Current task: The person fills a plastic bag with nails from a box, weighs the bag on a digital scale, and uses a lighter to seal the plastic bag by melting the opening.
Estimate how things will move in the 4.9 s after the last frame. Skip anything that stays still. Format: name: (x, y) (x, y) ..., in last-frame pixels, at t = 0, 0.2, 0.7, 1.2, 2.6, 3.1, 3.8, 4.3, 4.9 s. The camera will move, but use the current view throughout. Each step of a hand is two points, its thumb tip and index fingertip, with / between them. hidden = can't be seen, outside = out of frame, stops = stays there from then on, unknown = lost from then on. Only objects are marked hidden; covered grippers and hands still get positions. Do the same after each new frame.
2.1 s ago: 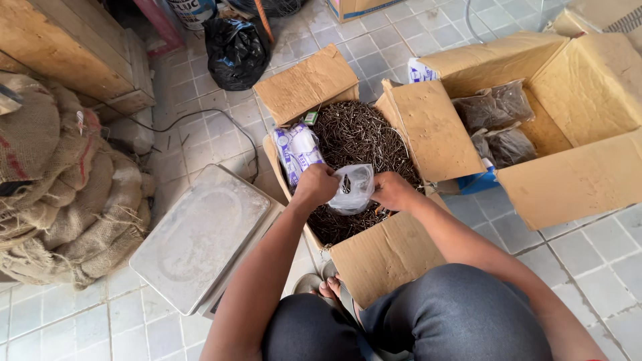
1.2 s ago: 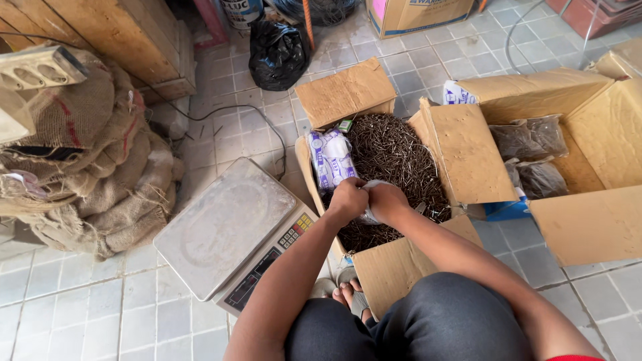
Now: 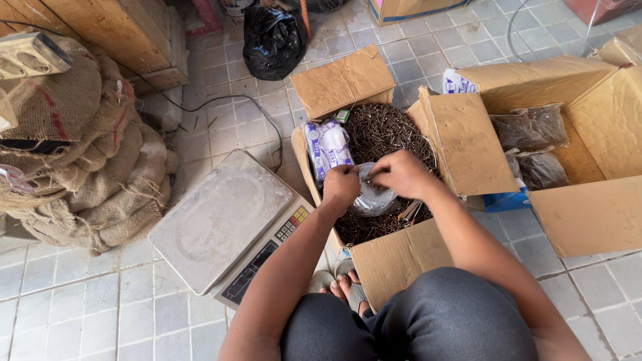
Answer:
clear plastic bag of nails: (373, 194) (377, 190) (373, 196) (369, 197) (368, 198) (369, 195) (379, 192) (377, 193) (375, 173)
left hand: (356, 169)/(358, 173) (356, 168)/(359, 173) (359, 168)/(361, 172) (362, 176)/(366, 175) (363, 182)/(363, 181) (358, 173)/(360, 174) (357, 175)/(361, 177) (361, 171)/(361, 172) (352, 152)/(357, 153)
right hand: (374, 180)/(366, 178) (393, 154)/(390, 149) (385, 180)/(369, 180) (370, 185)/(370, 193) (371, 187)/(369, 196) (377, 183)/(376, 189) (408, 162)/(400, 157) (387, 178)/(384, 174) (393, 151)/(390, 150)

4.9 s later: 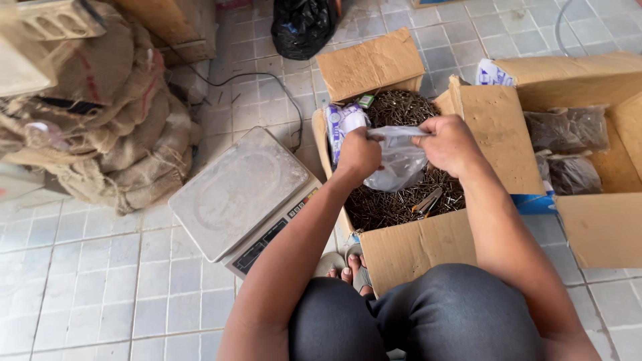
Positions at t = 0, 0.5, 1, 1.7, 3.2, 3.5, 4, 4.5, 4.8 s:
clear plastic bag of nails: (396, 160) (373, 153) (300, 169) (222, 201) (220, 193) (207, 186) (209, 182) stops
left hand: (374, 138)/(379, 139) (353, 126)/(349, 125) (273, 153)/(277, 154) (191, 197)/(198, 197) (194, 176)/(173, 178) (174, 168)/(161, 181) (195, 169)/(181, 188) (198, 171)/(184, 188) (220, 172)/(199, 181)
right hand: (417, 139)/(414, 138) (398, 123)/(396, 119) (309, 140)/(305, 133) (232, 174)/(228, 170) (190, 163)/(208, 153) (179, 160)/(204, 153) (191, 187)/(219, 161) (204, 192)/(225, 155) (225, 200)/(233, 164)

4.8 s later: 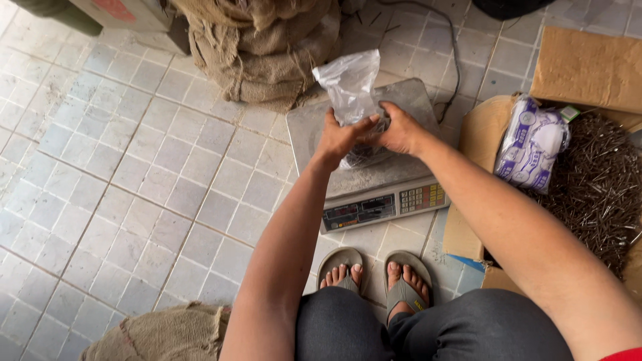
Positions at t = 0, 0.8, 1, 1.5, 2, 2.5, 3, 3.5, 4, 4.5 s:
clear plastic bag of nails: (355, 110) (355, 112) (354, 111) (354, 111) (354, 111) (353, 111) (353, 110) (353, 111) (359, 127) (413, 122)
left hand: (383, 115)/(337, 106) (373, 117)/(328, 111) (370, 115)/(326, 111) (369, 116)/(325, 112) (370, 115)/(327, 111) (368, 114)/(325, 112) (368, 113)/(327, 111) (369, 113)/(328, 111) (352, 125)/(352, 126) (415, 108)/(421, 97)
right hand: (359, 144)/(379, 105) (355, 140)/(381, 98) (359, 137)/(388, 100) (358, 134)/(387, 97) (359, 133)/(388, 96) (359, 135)/(387, 96) (358, 132)/(386, 94) (359, 133)/(386, 96) (361, 130)/(367, 126) (422, 124)/(427, 128)

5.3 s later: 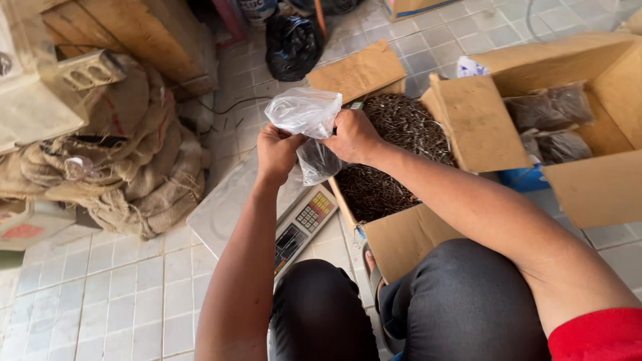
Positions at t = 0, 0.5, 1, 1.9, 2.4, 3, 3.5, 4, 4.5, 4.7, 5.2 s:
clear plastic bag of nails: (312, 135) (393, 133) (394, 154) (395, 161) stops
left hand: (305, 137)/(294, 136) (392, 130)/(380, 122) (396, 144)/(392, 142) (401, 153)/(387, 146) (385, 141)/(378, 146) (372, 138)/(373, 143) (379, 146)/(373, 148) (369, 138)/(362, 149) (356, 145)/(357, 150) (354, 144)/(356, 147) (357, 141)/(355, 139)
right hand: (314, 135)/(327, 132) (390, 128)/(412, 128) (398, 157)/(410, 165) (411, 174)/(408, 168) (405, 146)/(405, 139) (418, 144)/(419, 135) (386, 132)/(406, 137) (404, 139)/(411, 145) (418, 136)/(416, 139) (426, 134)/(415, 138) (422, 132)/(417, 138)

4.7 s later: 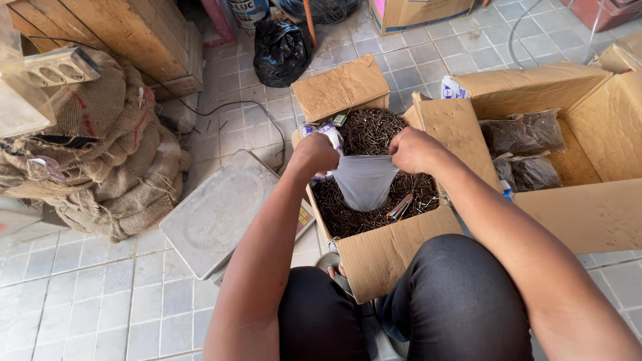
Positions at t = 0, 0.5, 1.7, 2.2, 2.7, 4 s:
left hand: (328, 163)/(331, 166) (333, 159)/(332, 157) (344, 166)/(342, 158) (346, 151)/(339, 140) (356, 164)/(351, 158) (355, 168)/(347, 159)
right hand: (399, 159)/(389, 161) (394, 157)/(390, 162) (386, 153)/(386, 154) (395, 154)/(394, 144) (405, 152)/(400, 134) (391, 161)/(391, 160)

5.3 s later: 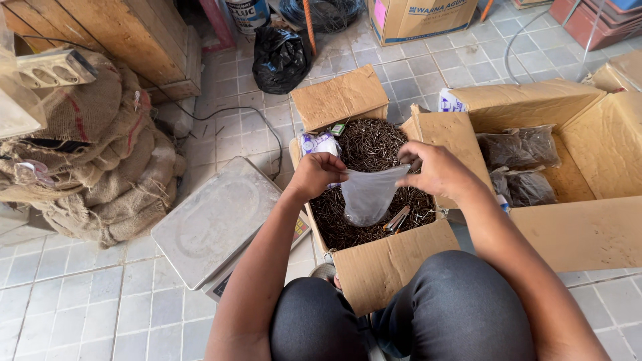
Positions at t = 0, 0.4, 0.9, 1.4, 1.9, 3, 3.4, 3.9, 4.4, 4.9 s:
left hand: (348, 179)/(345, 167) (349, 170)/(347, 161) (342, 169)/(354, 165) (352, 179)/(350, 167) (350, 177)/(347, 171) (356, 188)/(354, 183) (353, 187)/(353, 183) (359, 186)/(354, 181) (356, 192)/(354, 190) (354, 195)/(353, 196)
right hand: (394, 179)/(398, 159) (397, 167)/(396, 164) (400, 168)/(400, 162) (391, 178)/(393, 170) (391, 175)/(390, 175) (390, 189)/(390, 184) (393, 184)/(391, 182) (393, 188)/(392, 187) (386, 192)/(389, 190) (387, 194)/(386, 192)

